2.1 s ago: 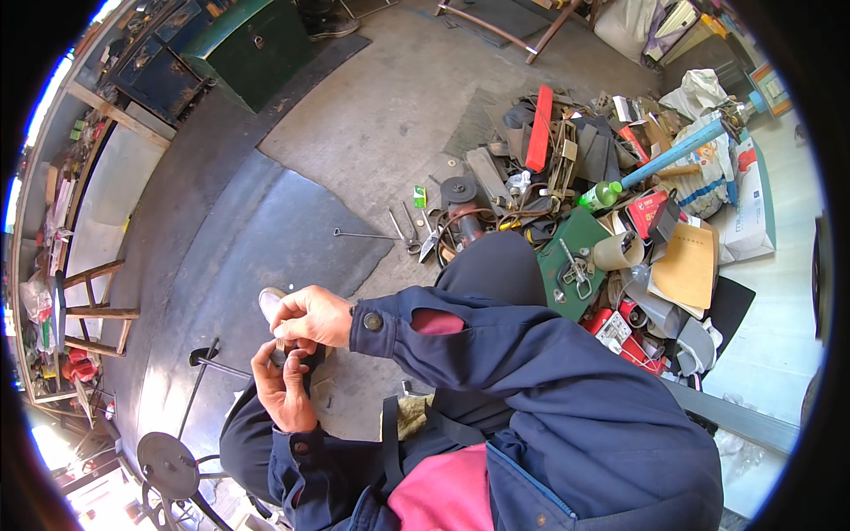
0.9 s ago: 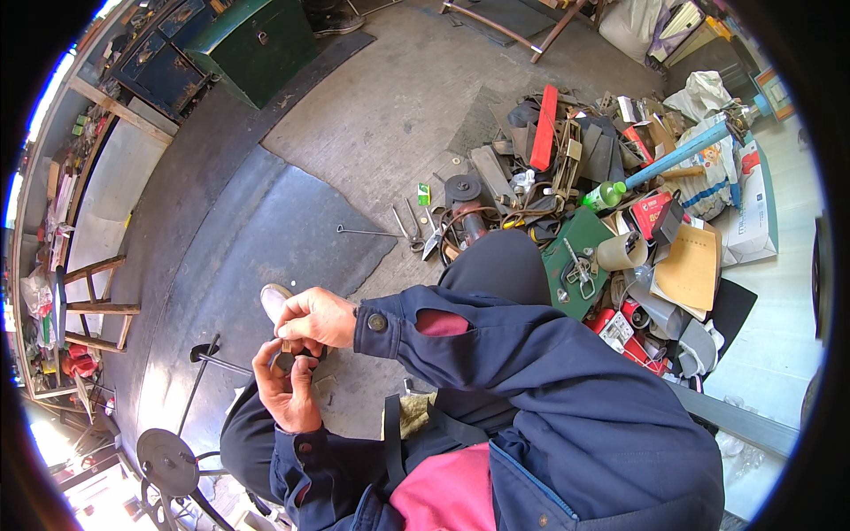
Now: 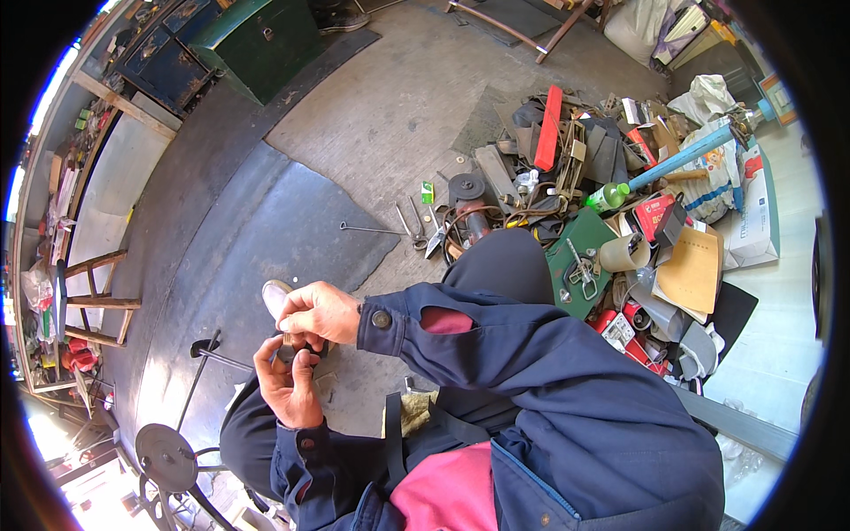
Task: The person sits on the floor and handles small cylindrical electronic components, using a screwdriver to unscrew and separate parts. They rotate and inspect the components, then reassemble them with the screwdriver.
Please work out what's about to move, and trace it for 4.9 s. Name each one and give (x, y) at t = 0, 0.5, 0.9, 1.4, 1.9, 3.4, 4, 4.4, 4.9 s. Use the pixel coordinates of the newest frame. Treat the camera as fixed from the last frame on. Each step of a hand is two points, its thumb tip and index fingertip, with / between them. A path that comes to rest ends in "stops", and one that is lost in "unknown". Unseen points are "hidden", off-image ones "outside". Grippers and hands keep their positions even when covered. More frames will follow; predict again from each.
metal key with black head: (284, 349) (298, 342) (312, 343) (349, 340) (351, 341) (347, 343) (344, 346) stops
left hand: (305, 354)/(280, 337) (310, 358)/(300, 342) (313, 353)/(323, 347) (348, 343)/(358, 347) (351, 344)/(361, 346) (346, 345)/(355, 346) (344, 348)/(352, 348) stops
right hand: (283, 323)/(283, 329) (323, 221)/(315, 210) (520, 165)/(517, 159) (538, 181)/(536, 168) (536, 172)/(539, 164) (541, 171)/(540, 156) (536, 172)/(534, 159) (536, 174)/(535, 163) (537, 178)/(541, 167)

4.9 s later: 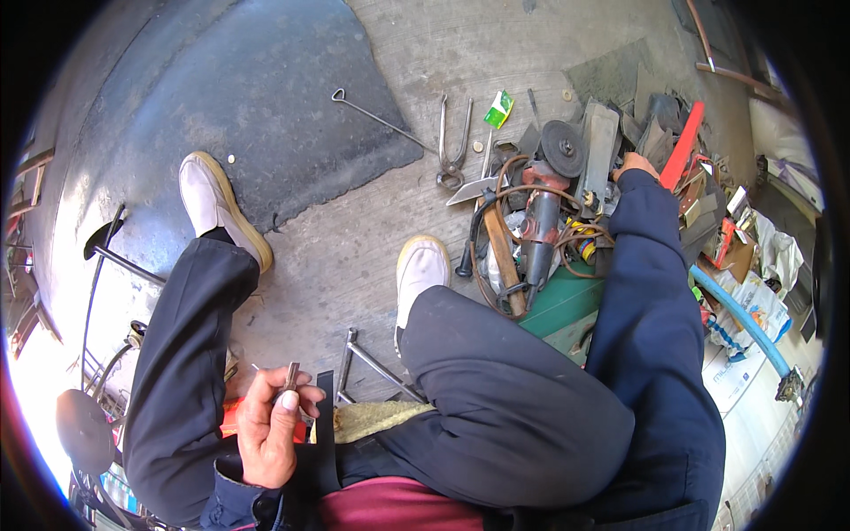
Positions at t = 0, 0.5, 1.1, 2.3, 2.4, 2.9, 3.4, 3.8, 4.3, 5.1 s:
metal key with black head: (290, 380) (295, 385) hidden (293, 472) (294, 461) (292, 465) (295, 467) (286, 461) (282, 461) (287, 474)
small black lock cylinder: hidden hidden (701, 242) (313, 458) (313, 456) (307, 451) (306, 453) (304, 449) (304, 438) (312, 437)
left hand: (292, 393)/(302, 381) (297, 400)/(308, 386) (317, 468)/(321, 464) (304, 480)/(295, 464) (304, 469)/(304, 455) (299, 472)/(312, 463) (305, 476)/(318, 465) (294, 467)/(296, 455) (297, 466)/(295, 457) (303, 482)/(308, 472)
right hand: (619, 171)/(628, 162) (624, 177)/(637, 167) (699, 258)/(707, 210) (317, 460)/(301, 452) (318, 463)/(298, 445) (316, 464)/(294, 436) (313, 458)/(305, 451) (313, 458)/(302, 442) (311, 453)/(285, 417) (306, 441)/(286, 415)

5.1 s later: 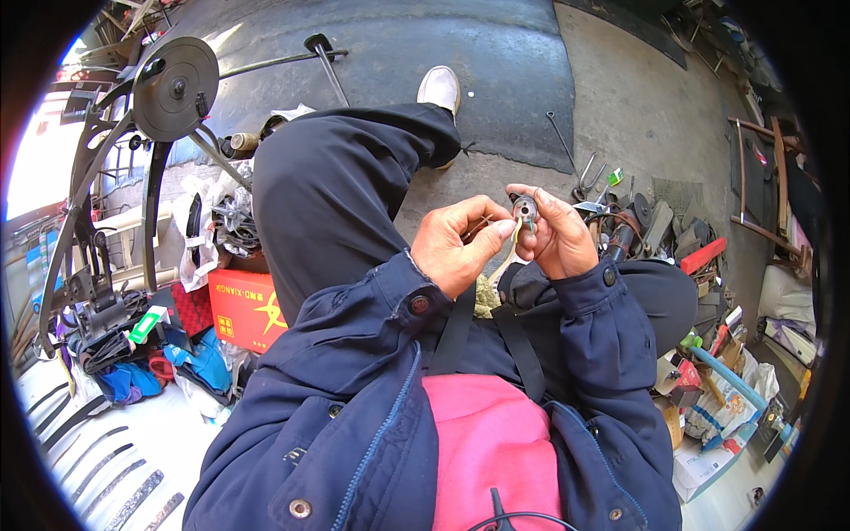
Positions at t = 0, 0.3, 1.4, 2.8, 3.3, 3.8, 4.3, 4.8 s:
metal key with black head: (478, 228) (478, 229) (476, 223) (464, 216) (540, 207) (625, 201) (680, 126) (740, 269)
small black lock cylinder: (525, 211) (527, 207) (526, 209) (519, 209) hidden hidden hidden (537, 258)
left hand: (509, 228)/(511, 229) (512, 233)/(513, 230) (506, 230)/(500, 208) (452, 186)/(462, 177) (486, 208)/(494, 187) (517, 256)/(512, 203) (527, 257)/(521, 220) (537, 286)/(548, 251)
right hand: (547, 191)/(514, 188) (547, 191)/(521, 177) (532, 215)/(516, 192) (511, 217)/(506, 198) (487, 226)/(478, 217) (522, 224)/(504, 216) (534, 237)/(517, 214) (730, 276)/(725, 260)

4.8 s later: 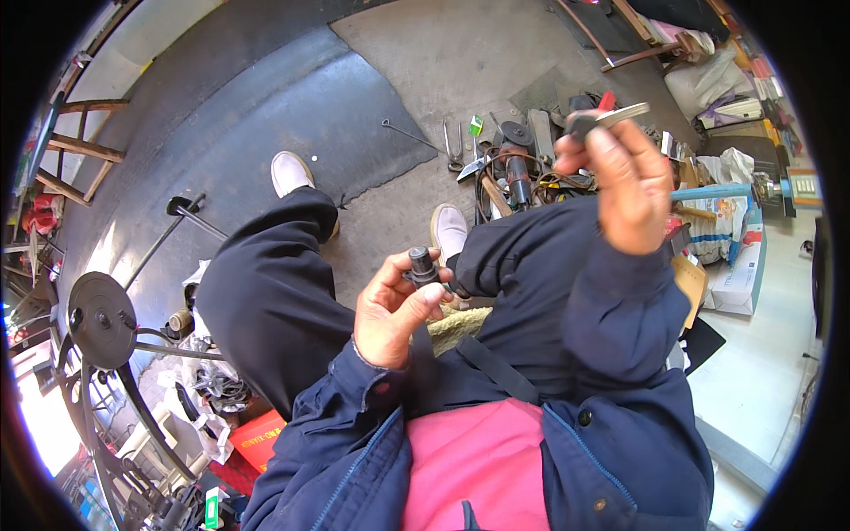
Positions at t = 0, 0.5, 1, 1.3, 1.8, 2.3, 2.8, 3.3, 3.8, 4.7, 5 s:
metal key with black head: (604, 121) (519, 190) (470, 229) (468, 191) (468, 191) (468, 191) (468, 191) (468, 191) (468, 191) hidden hidden
small black lock cylinder: (422, 267) (235, 255) (174, 212) (183, 194) (194, 209) (187, 220) (190, 216) (193, 217) (206, 211) (250, 192) (292, 224)
thin wire pick with looped end: hidden hidden hidden (440, 248) hidden hidden hidden hidden hidden hidden (496, 60)
left hand: (436, 290)/(430, 252) (261, 269)/(225, 228) (191, 218)/(180, 196) (199, 201)/(189, 183) (206, 219)/(194, 194) (199, 231)/(189, 203) (202, 227)/(192, 202) (205, 228)/(194, 202) (217, 224)/(205, 196) (267, 204)/(252, 178) (320, 235)/(296, 210)
right hand: (594, 140)/(579, 130) (538, 217)/(540, 214) (453, 254)/(456, 261) (458, 255)/(457, 254) (447, 247)/(457, 251) (444, 253)/(451, 255) (457, 263)/(462, 260) (454, 256)/(458, 255) (433, 225)/(436, 229) (494, 165)/(490, 152) (528, 67)/(498, 46)

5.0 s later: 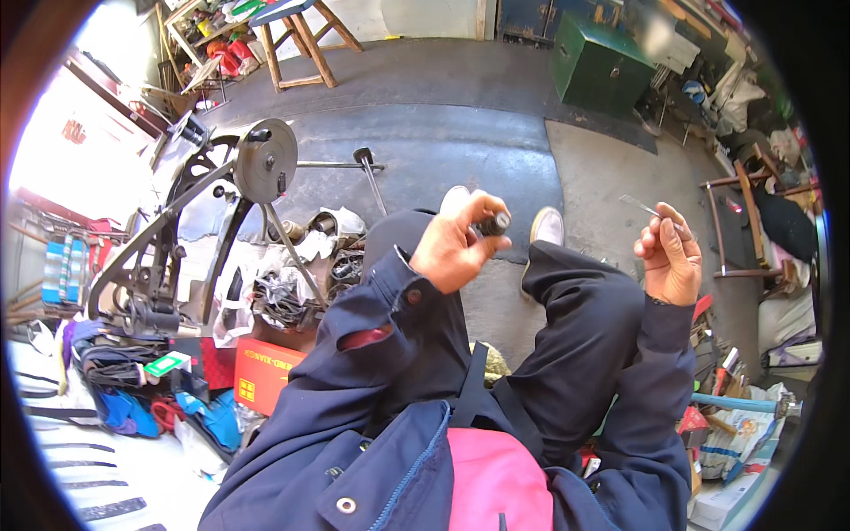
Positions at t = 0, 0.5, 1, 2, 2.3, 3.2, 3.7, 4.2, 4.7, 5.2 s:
small black lock cylinder: (493, 224) (492, 271) (486, 289) (475, 279) (475, 280) (479, 280) (481, 288) (494, 294) (493, 293) hidden
thin wire pick with looped end: (651, 212) (536, 229) (545, 263) (504, 267) (504, 273) (511, 272) (505, 286) (507, 293) (502, 291) hidden
left hand: (503, 244)/(503, 218) (502, 290)/(504, 262) (499, 300)/(496, 279) (486, 285)/(484, 268) (483, 286)/(487, 271) (480, 284)/(489, 270) (480, 291)/(489, 280) (486, 299)/(498, 290) (489, 298)/(496, 285) (488, 311)/(492, 297)
right hand: (664, 224)/(656, 205) (546, 216)/(547, 207) (567, 248)/(560, 245) (508, 264)/(505, 256) (511, 272)/(509, 267) (511, 272)/(507, 269) (511, 287)/(512, 286) (514, 292)/(522, 297) (503, 293)/(512, 300) (495, 306)/(502, 309)

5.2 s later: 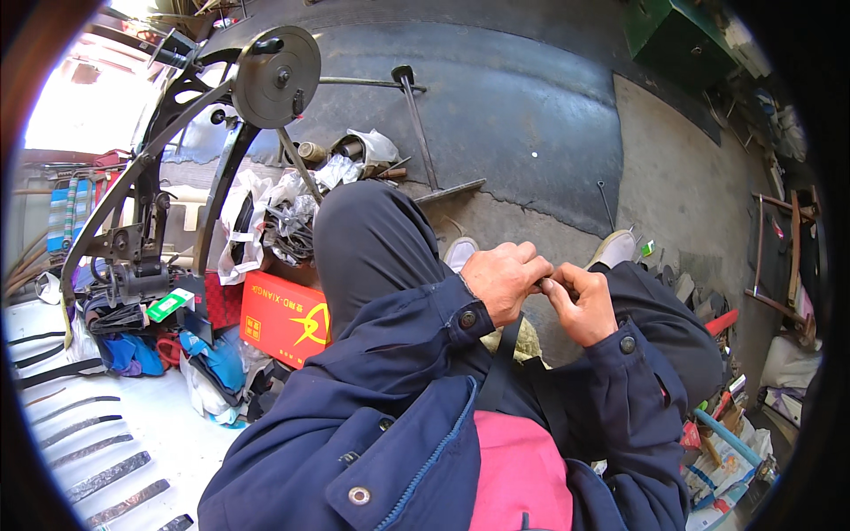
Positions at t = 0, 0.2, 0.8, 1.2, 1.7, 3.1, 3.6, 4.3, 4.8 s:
left hand: (537, 289)/(544, 274) (520, 287)/(531, 276) (513, 282)/(526, 271) (522, 287)/(531, 272) (521, 281)/(532, 266) (522, 280)/(530, 263) (522, 284)/(531, 267) (526, 276)/(538, 265) (537, 279)/(548, 265)
right hand: (546, 285)/(552, 289) (541, 285)/(546, 287) (532, 280)/(542, 284) (528, 285)/(532, 290) (527, 280)/(538, 289) (545, 277)/(549, 283) (539, 279)/(540, 283) (540, 276)/(541, 285) (549, 268)/(547, 285)

